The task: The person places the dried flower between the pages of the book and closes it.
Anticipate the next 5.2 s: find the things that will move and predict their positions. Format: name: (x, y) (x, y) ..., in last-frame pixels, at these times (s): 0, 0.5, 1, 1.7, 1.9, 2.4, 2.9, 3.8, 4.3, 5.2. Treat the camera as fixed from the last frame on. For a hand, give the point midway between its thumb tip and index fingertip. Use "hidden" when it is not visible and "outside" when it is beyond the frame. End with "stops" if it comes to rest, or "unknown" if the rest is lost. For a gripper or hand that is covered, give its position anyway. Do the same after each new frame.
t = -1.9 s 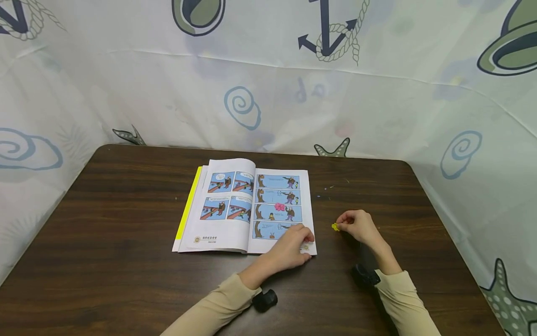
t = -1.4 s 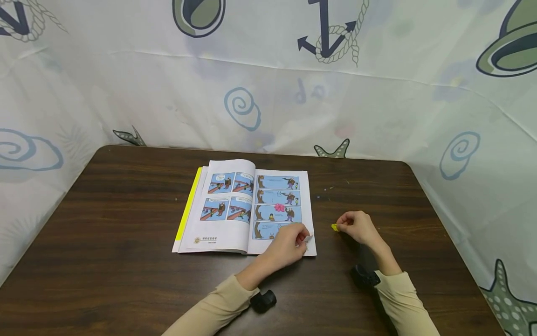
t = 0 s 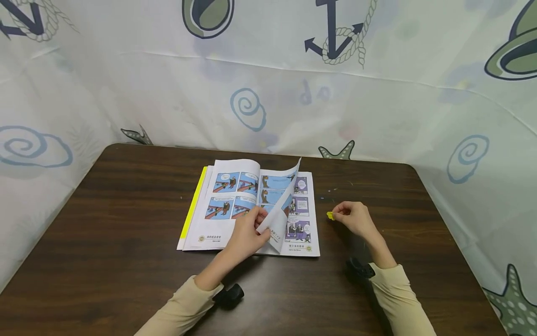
yellow dried flower: (330, 216) (319, 210) (306, 207) (289, 206) (285, 208) stops
left hand: (260, 224) (240, 221) (218, 223) (191, 229) (187, 230) (184, 233) (187, 234) (187, 236) (213, 221) (279, 224)
right hand: (327, 214) (315, 208) (302, 205) (285, 204) (280, 206) (276, 209) (276, 209) (278, 207) (294, 202) (333, 208)

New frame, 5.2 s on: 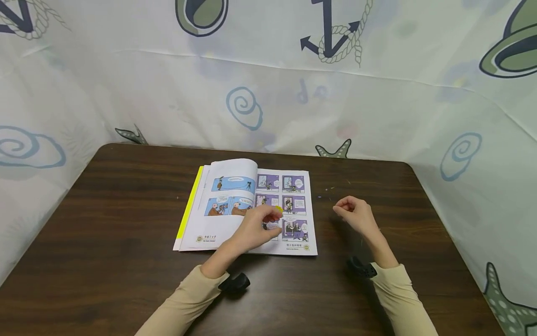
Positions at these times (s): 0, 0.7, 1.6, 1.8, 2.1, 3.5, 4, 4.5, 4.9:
purple dried flower sprig: (357, 231) (357, 231) (359, 231) (359, 232) (359, 231) (354, 218) (344, 209) (327, 203) (313, 200)
left hand: (274, 224) (304, 247) (306, 247) (305, 248) (304, 248) (278, 231) (253, 227) (221, 227) (200, 229)
right hand: (329, 208) (346, 220) (354, 230) (354, 230) (354, 230) (351, 216) (340, 209) (324, 203) (309, 200)

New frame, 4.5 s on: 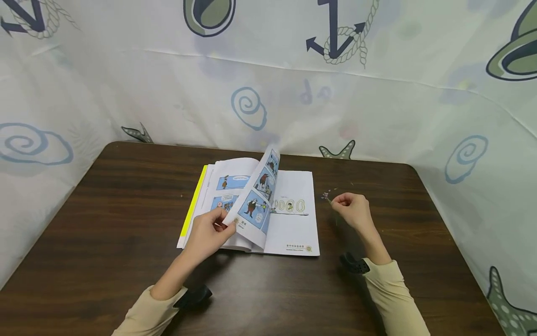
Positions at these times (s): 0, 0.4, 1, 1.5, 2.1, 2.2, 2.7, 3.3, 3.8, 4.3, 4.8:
purple dried flower sprig: (331, 203) (317, 200) (298, 198) (285, 201) (280, 204) stops
left hand: (225, 225) (204, 227) (189, 232) (187, 239) (186, 242) (186, 242) (186, 242) (184, 239) (182, 241) (182, 239) (196, 224)
right hand: (327, 203) (312, 200) (294, 198) (281, 201) (275, 203) (275, 203) (274, 204) (274, 199) (279, 191) (286, 190) (297, 188)

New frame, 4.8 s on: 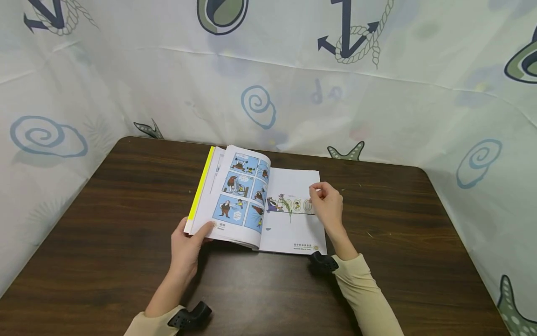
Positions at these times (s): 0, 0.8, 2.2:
comic book with yellow cover: (259, 203) (270, 200) (292, 208)
left hand: (203, 220) (250, 230) (271, 237)
right hand: (304, 188) (317, 189) (313, 207)

